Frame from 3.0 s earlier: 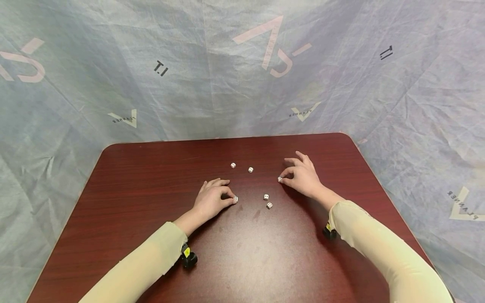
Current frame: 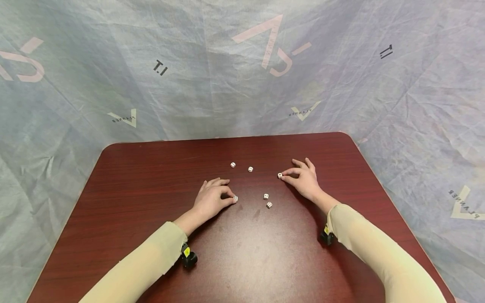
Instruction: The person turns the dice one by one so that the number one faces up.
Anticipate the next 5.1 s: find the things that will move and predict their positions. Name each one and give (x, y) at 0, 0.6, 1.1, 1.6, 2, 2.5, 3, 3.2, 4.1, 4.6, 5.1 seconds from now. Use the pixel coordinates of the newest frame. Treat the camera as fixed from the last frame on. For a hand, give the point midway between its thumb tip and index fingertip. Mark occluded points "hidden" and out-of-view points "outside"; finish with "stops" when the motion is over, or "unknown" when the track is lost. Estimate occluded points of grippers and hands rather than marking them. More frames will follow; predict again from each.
small white die: (280, 175) (280, 176) (280, 175) (277, 171) (271, 167) (269, 165) stops
right hand: (284, 177) (284, 177) (283, 178) (280, 173) (274, 168) (271, 166) (270, 167) (270, 165) (277, 187) (272, 208) (273, 207)

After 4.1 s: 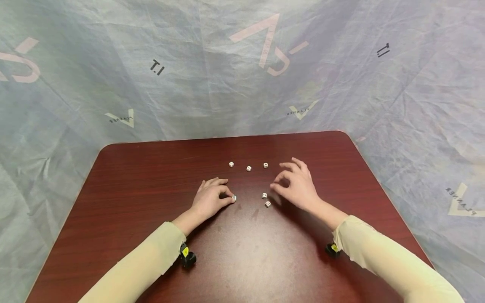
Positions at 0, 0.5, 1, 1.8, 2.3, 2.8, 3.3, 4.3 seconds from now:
small white die: (268, 204) (268, 204) (268, 203) (275, 188) (280, 168) (276, 174) stops
right hand: (275, 186) (271, 207) (271, 206) (279, 190) (282, 170) (278, 175) stops

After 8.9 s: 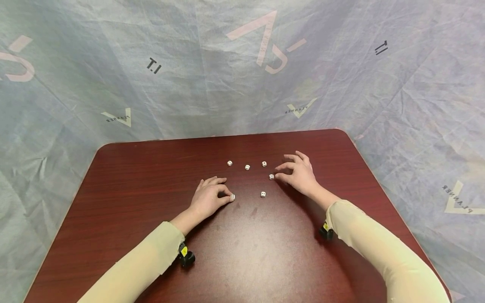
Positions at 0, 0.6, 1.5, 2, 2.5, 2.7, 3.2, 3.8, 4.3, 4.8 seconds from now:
small white die: (271, 177) (271, 177) (271, 177) (271, 175) (272, 166) (271, 164) (273, 163) (270, 174) stops
right hand: (277, 174) (274, 177) (273, 178) (273, 176) (274, 167) (275, 164) (276, 164) (273, 176) stops

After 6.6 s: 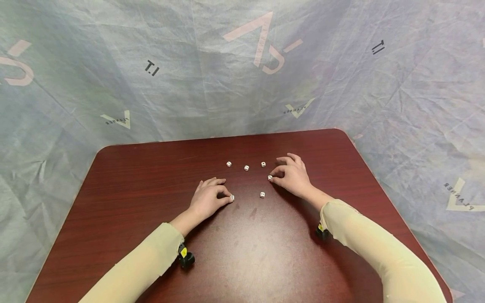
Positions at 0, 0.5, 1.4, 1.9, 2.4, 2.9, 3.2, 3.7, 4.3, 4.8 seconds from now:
small white die: (270, 178) (270, 177) (270, 169) (269, 166) (270, 168) (267, 175) (267, 177) stops
right hand: (272, 178) (272, 179) (272, 171) (272, 167) (273, 169) (271, 177) (270, 179) stops

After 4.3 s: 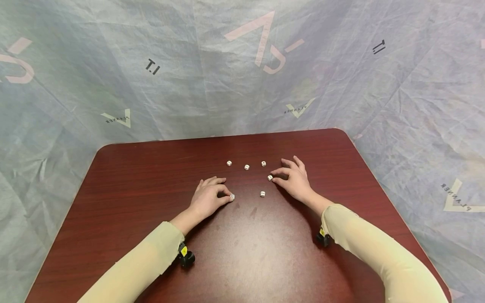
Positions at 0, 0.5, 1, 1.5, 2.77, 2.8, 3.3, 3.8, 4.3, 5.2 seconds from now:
small white die: (270, 178) (270, 178) (270, 178) (270, 178) (271, 163) (271, 163) (270, 169) (267, 175) stops
right hand: (273, 178) (273, 179) (272, 179) (271, 179) (273, 164) (273, 164) (272, 170) (270, 177) (271, 179) (275, 176)

